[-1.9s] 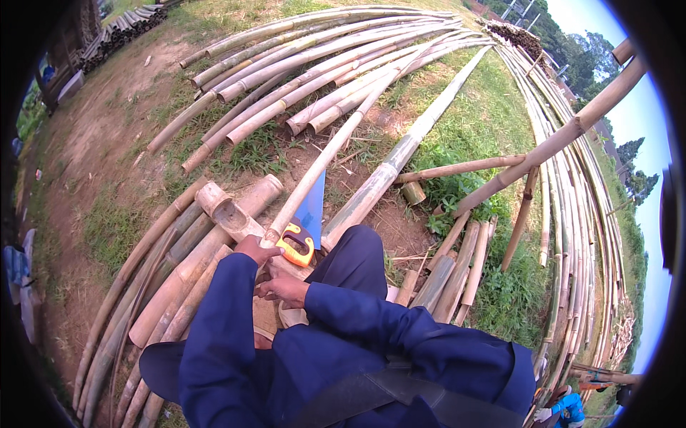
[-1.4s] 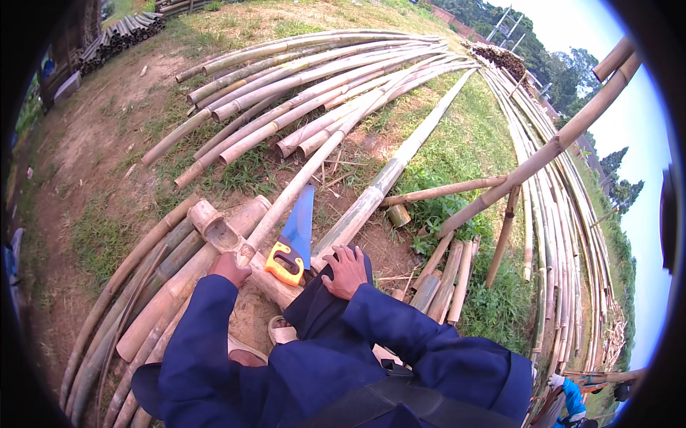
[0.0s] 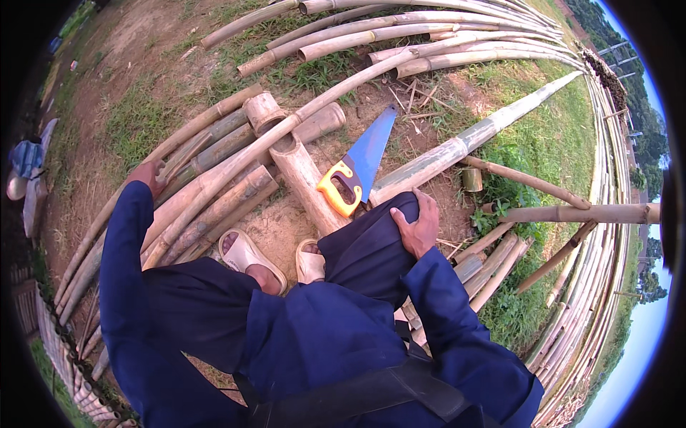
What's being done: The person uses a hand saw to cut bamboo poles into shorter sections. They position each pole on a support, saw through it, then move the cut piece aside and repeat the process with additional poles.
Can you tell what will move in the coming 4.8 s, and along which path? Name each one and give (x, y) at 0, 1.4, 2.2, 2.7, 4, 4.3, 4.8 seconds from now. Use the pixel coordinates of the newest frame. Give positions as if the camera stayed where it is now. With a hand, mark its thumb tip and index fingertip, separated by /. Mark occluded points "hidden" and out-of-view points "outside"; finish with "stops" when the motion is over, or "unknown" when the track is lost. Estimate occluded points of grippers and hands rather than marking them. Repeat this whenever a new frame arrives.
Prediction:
long thin bamboo pole: (305, 112) (301, 90) (302, 85) (328, 111) (270, 122) (244, 118) (192, 159)
left hand: (161, 186)/(158, 169) (211, 165)/(206, 146) (108, 280)/(103, 264) (143, 281)/(135, 270) (168, 239)/(159, 221) (119, 264)/(110, 245) (163, 244)/(138, 238)
right hand: (393, 211)/(415, 188) (398, 213)/(419, 190) (397, 212)/(418, 186) (396, 212)/(413, 186) (403, 211)/(416, 185) (401, 209)/(413, 179) (266, 195)/(247, 174)

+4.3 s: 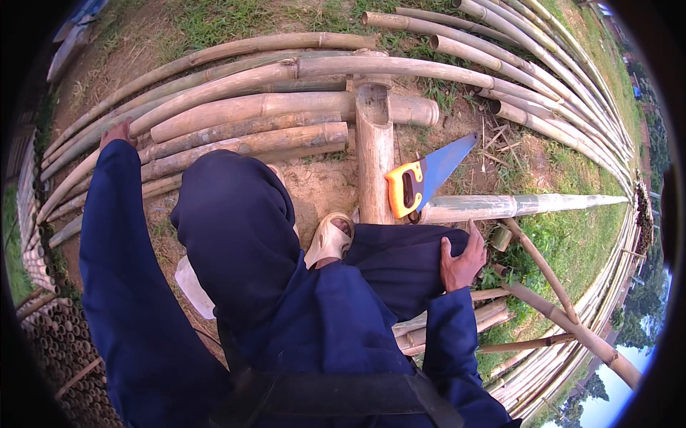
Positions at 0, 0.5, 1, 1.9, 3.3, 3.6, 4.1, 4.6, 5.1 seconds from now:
long thin bamboo pole: (348, 65) (290, 72) stops
long split bamboo slat: (170, 105) (170, 105) (170, 105) (170, 105) (168, 166) (160, 167) (157, 161) (164, 131) (174, 136)
left hand: (130, 144)/(130, 120) (190, 145)/(166, 127) (205, 157)/(185, 158) (209, 151)/(193, 142) (148, 181)/(165, 175) (129, 170)/(141, 164) (143, 148)/(149, 147) (187, 112)/(186, 108) (187, 122)/(194, 116)
right hand: (446, 239)/(471, 220) (330, 153)/(323, 122) (328, 146)/(317, 122) (310, 99)/(323, 75) (305, 147)/(319, 129) (339, 136)/(337, 122) (370, 114)/(374, 82) (438, 109)/(443, 87) (442, 114)/(448, 93)

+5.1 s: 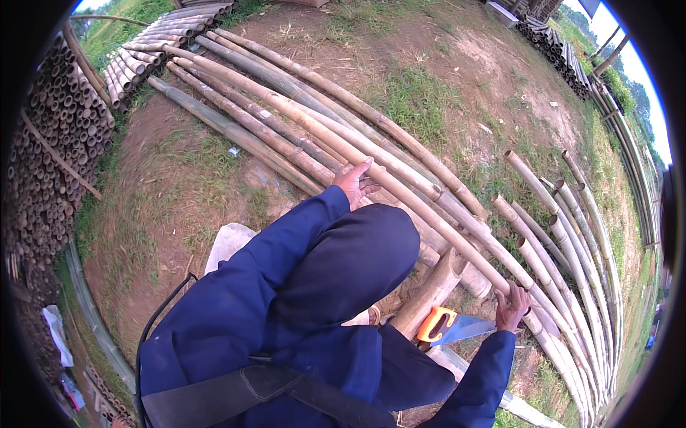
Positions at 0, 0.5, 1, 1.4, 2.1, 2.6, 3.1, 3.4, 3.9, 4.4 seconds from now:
long thin bamboo pole: (434, 193) (434, 193) (434, 193) (434, 193) (416, 187) (473, 258) stops
long split bamboo slat: (359, 160) (326, 187) (359, 203) (449, 233) stops
left hand: (366, 160)/(368, 161) (301, 162)/(297, 167) (281, 163)/(270, 164) (340, 152)/(353, 121) (387, 173)/(386, 161) (358, 183)/(386, 142) (344, 168)/(361, 152) (360, 148)/(372, 132) (369, 123)/(371, 109) (343, 107)/(337, 98)
right hand: (495, 292)/(508, 281) (448, 268)/(463, 259) (444, 254)/(455, 253) (424, 193)/(441, 177) (444, 211)/(449, 198) (534, 324)/(551, 298) outside outside outside outside

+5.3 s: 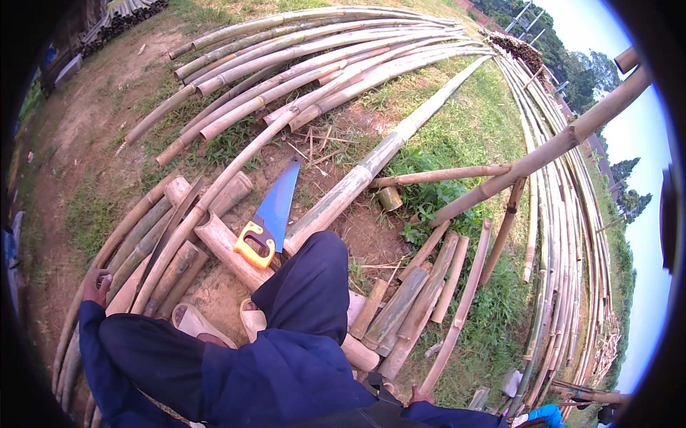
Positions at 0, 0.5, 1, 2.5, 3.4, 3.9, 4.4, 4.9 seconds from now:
long thin bamboo pole: (209, 198) (209, 198) (209, 198) (209, 198) (209, 198) (209, 198) (209, 198) (187, 249)
long split bamboo slat: (163, 241) (163, 241) (137, 312) (137, 325) (137, 325) (150, 310) (133, 302) (127, 283)
shorter split bamboo slat: (463, 305) (398, 115) (221, 117) (139, 323) (148, 310) (150, 316) (150, 311) (146, 302)
left hand: (112, 274)/(110, 271) (108, 287)/(104, 283) (131, 340)/(125, 344) (127, 374)/(114, 370) (153, 326)/(133, 313) (146, 329)/(136, 316) (144, 326)/(136, 314) (152, 311)/(137, 309)
right hand: (411, 395)/(424, 393) (389, 283)/(394, 270) (211, 204)/(213, 176) (178, 267)/(151, 276) (167, 264)/(154, 262) (156, 262)/(162, 252) (151, 237)/(159, 230) (141, 240)/(145, 231)

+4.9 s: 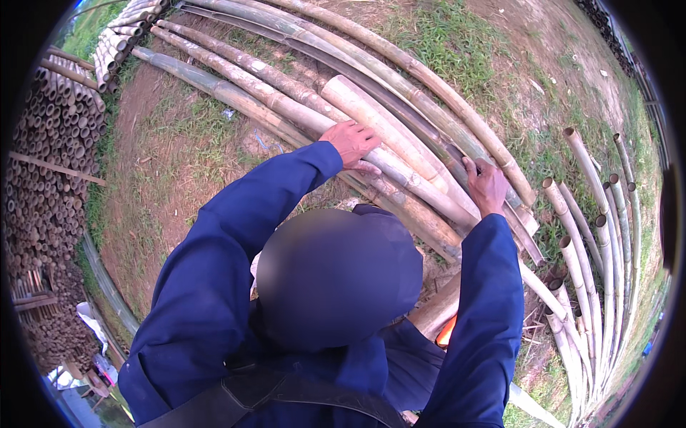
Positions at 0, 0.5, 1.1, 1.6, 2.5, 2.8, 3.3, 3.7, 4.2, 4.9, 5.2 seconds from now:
long thin bamboo pole: (450, 209) (444, 205) (537, 275) (531, 265) (525, 281) (531, 285) (552, 270) (549, 258) (556, 270) (552, 258) (548, 253)
long split bamboo slat: (386, 96) (403, 115) (403, 115) (409, 122) (438, 118) (438, 118) (442, 108) (444, 97) (424, 104) (426, 104) (428, 108)
shorter split bamboo slat: (386, 160) (394, 161) (435, 191) (420, 184) (398, 163) (414, 162) (436, 135) (437, 128) (445, 136) (448, 137) (454, 144)
hand saw with orange handle: (447, 332) (447, 332) (447, 332) (447, 332) (489, 334) (500, 341) (512, 367) (532, 386) (520, 320) (515, 306) (501, 307)
left hand: (376, 173)/(373, 145) (381, 165)/(375, 139) (413, 194)/(411, 163) (403, 191)/(403, 161) (373, 169)/(381, 138) (408, 183)/(408, 149) (427, 155)/(431, 121) (426, 147)/(435, 113) (429, 156)/(442, 124) (432, 155)/(450, 128) (434, 155)/(452, 132)
right hand: (469, 160)/(477, 162) (457, 215)/(463, 197) (486, 228)/(499, 213) (523, 232)/(522, 224) (442, 314)/(457, 313) (459, 322)/(468, 322) (468, 369)/(469, 373) (466, 395)/(469, 396) (452, 347)/(455, 344) (446, 335)/(453, 331) (436, 341)/(444, 338)

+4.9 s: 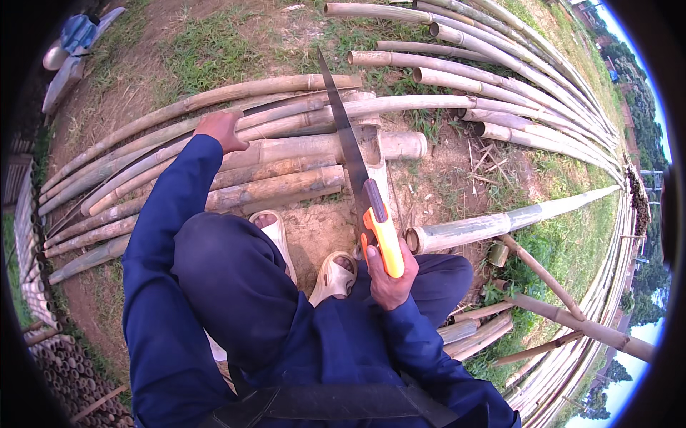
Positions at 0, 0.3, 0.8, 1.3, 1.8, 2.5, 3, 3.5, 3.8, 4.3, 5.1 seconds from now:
long thin bamboo pole: (359, 107) (350, 109) (350, 110) (321, 117) (315, 119) (361, 107) (361, 108) (362, 108) (351, 110) (359, 107) (351, 109)
long split bamboo slat: (191, 132) (193, 132) (192, 133) (182, 139) (178, 141) (198, 130) (202, 127) (201, 127) (196, 133) stops
shorter split bamboo slat: (241, 123) (249, 122) (248, 122) (193, 145) (186, 147) (252, 120) (255, 119) (256, 117) (249, 123) (253, 119) (247, 124)
hand saw with orange handle: (360, 177) (353, 190) (347, 193) (347, 188) (344, 186) (338, 114) (340, 119) (340, 120) (351, 206) (337, 124) (352, 209)
left hand: (243, 146)/(239, 116) (245, 144)/(239, 117) (245, 143)/(240, 120) (248, 143)/(243, 120) (249, 141)/(245, 120) (248, 143)/(242, 118) (247, 142)/(242, 117) (248, 140)/(243, 115) (243, 146)/(237, 120) (270, 132)/(241, 116) (266, 134)/(237, 118)
right hand: (369, 250)/(374, 241) (364, 262)/(370, 254) (355, 262)/(357, 251) (364, 255)/(364, 241) (370, 255)/(371, 257) (341, 185)/(346, 192) (339, 185)/(345, 195) (337, 183)/(342, 189) (356, 275)/(356, 256) (338, 185)/(345, 181) (362, 273)/(365, 258)

